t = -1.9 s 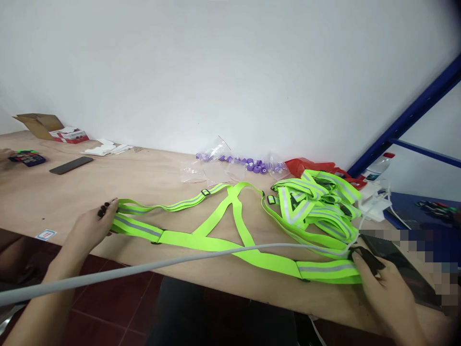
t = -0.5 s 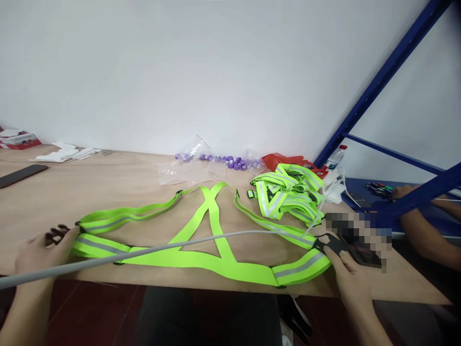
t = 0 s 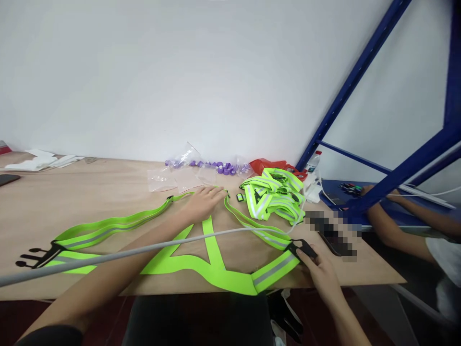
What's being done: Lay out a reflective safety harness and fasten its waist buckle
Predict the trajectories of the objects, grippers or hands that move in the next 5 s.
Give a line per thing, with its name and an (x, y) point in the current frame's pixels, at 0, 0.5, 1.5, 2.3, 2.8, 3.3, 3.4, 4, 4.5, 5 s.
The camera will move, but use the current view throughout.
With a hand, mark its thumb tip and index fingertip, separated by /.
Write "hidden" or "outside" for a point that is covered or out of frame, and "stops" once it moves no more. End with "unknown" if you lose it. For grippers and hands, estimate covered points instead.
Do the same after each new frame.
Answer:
neon green reflective safety harness: (202, 245) (205, 241) (212, 246) (207, 237) (198, 232) (194, 233) (196, 234) (195, 229) (198, 228) (203, 231)
left hand: (211, 202)/(225, 194) (232, 194)/(233, 188) (237, 194)/(235, 189) (199, 212)/(204, 211) (223, 313)/(234, 270) (198, 289)/(205, 268) (180, 275)/(184, 245) (142, 257)/(147, 239) (93, 230)/(82, 234) (77, 229)/(65, 238)
right hand: (297, 249)/(295, 247) (299, 256)/(300, 264) (280, 264)/(264, 250) (245, 248)/(233, 243) (194, 200)/(187, 193) (181, 196)/(179, 198) (183, 194)/(180, 196) (185, 177)/(183, 176) (117, 285)/(110, 268) (123, 276)/(118, 278)

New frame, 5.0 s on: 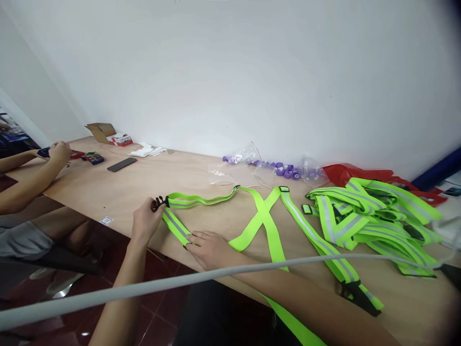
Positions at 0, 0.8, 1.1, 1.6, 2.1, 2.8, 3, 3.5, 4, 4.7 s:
neon green reflective safety harness: (259, 235) (261, 246) (269, 251) (262, 250) (261, 244) (254, 246) (255, 246) (254, 244) stops
left hand: (165, 204)/(158, 208) (207, 236)/(205, 243) (234, 280)/(232, 279) (221, 281)/(230, 254) (214, 280)/(223, 251) (218, 294)/(228, 258) (218, 292)/(227, 257) (220, 288)/(229, 256) (213, 286)/(227, 258) (310, 263)/(318, 255)
right hand: (190, 252)/(186, 251) (247, 237)/(240, 233) (315, 255)/(299, 246) (349, 278)/(337, 259) (352, 276)/(335, 260) (240, 184)/(242, 180) (242, 185)/(243, 181) (246, 176)/(243, 172) (245, 182)/(244, 177) (289, 195)/(276, 186)

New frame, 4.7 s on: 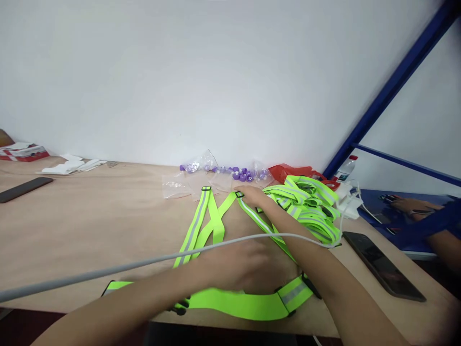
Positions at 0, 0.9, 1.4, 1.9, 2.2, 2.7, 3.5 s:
neon green reflective safety harness: (218, 252) (222, 258) (227, 256) stops
left hand: (261, 264)/(268, 253) (336, 335)/(335, 286) (332, 336)/(341, 287) (280, 343)/(283, 317) (176, 298)/(178, 261) (178, 301)/(176, 266) (161, 307)/(177, 280)
right hand: (245, 196)/(233, 190) (241, 188)/(234, 185) (242, 185)/(235, 181) (227, 214)/(221, 203) (222, 228)/(221, 214) (251, 223)/(247, 213) (324, 272)/(286, 256)

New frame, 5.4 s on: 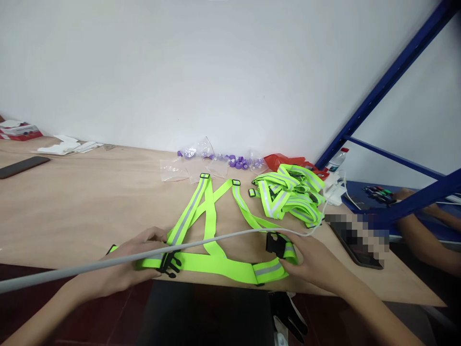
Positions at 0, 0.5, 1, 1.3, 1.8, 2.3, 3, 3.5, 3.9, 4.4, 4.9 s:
neon green reflective safety harness: (212, 235) (215, 242) (216, 241) (215, 240) (215, 241) (215, 239) (220, 238) stops
left hand: (161, 268)/(173, 253) (186, 265)/(190, 255) (198, 265)/(198, 260) (198, 263)/(197, 257) (204, 267)/(202, 259) (203, 264)/(211, 245) (146, 260)/(162, 243) (156, 256)/(168, 243) (165, 275)/(178, 248) (154, 269)/(170, 243) (148, 270)/(160, 249)
right hand: (283, 257)/(269, 229) (248, 271)/(236, 245) (243, 274)/(230, 246) (245, 271)/(233, 243) (240, 272)/(229, 245) (235, 266)/(225, 239) (278, 259)/(273, 253) (280, 245)/(271, 238) (272, 280)/(264, 253) (285, 274)/(279, 261) (286, 274)/(276, 249)

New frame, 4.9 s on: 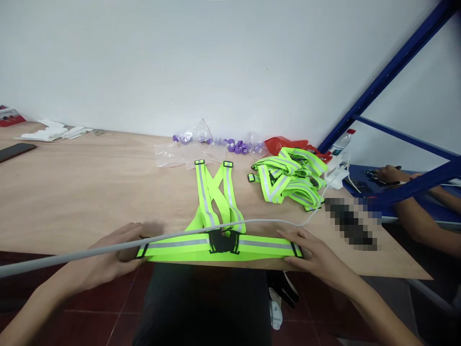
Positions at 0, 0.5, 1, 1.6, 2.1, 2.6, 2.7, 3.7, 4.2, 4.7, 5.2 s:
neon green reflective safety harness: (220, 219) (219, 219) (220, 219) (220, 208) (220, 209) (219, 210) (219, 211) stops
left hand: (146, 254)/(157, 234) (152, 261)/(164, 234) (154, 251)/(167, 230) (154, 236)/(166, 220) (201, 274)/(217, 253) (220, 291)/(235, 256) (229, 294)/(237, 258) (219, 268)/(234, 243) (228, 270)/(234, 242) (230, 270)/(234, 242) (232, 271)/(235, 243)
right hand: (283, 254)/(274, 231) (279, 254)/(270, 234) (281, 251)/(275, 238) (274, 240)/(270, 230) (244, 239)/(237, 225) (221, 237)/(216, 228) (220, 241)/(215, 231) (249, 221)/(245, 223) (234, 223)/(228, 225) (237, 215)/(241, 219) (241, 207)/(245, 211)

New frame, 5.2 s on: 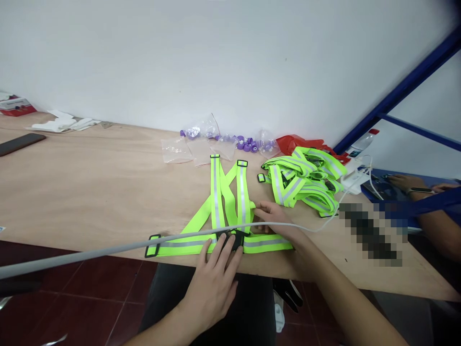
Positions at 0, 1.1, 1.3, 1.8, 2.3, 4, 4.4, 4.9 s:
neon green reflective safety harness: (228, 215) (228, 217) (228, 218) (227, 218) (227, 218) (230, 219) (231, 220) (237, 224)
left hand: (239, 277)/(243, 248) (240, 278)/(245, 248) (239, 278)/(244, 248) (238, 277)/(245, 247) (239, 276)/(247, 248) (243, 277)/(246, 248) (242, 275)/(244, 246) (213, 234)/(223, 224)
right hand: (251, 209)/(254, 214) (220, 183)/(226, 181) (220, 172)/(223, 172) (216, 172)/(220, 172) (244, 156)/(240, 150) unknown

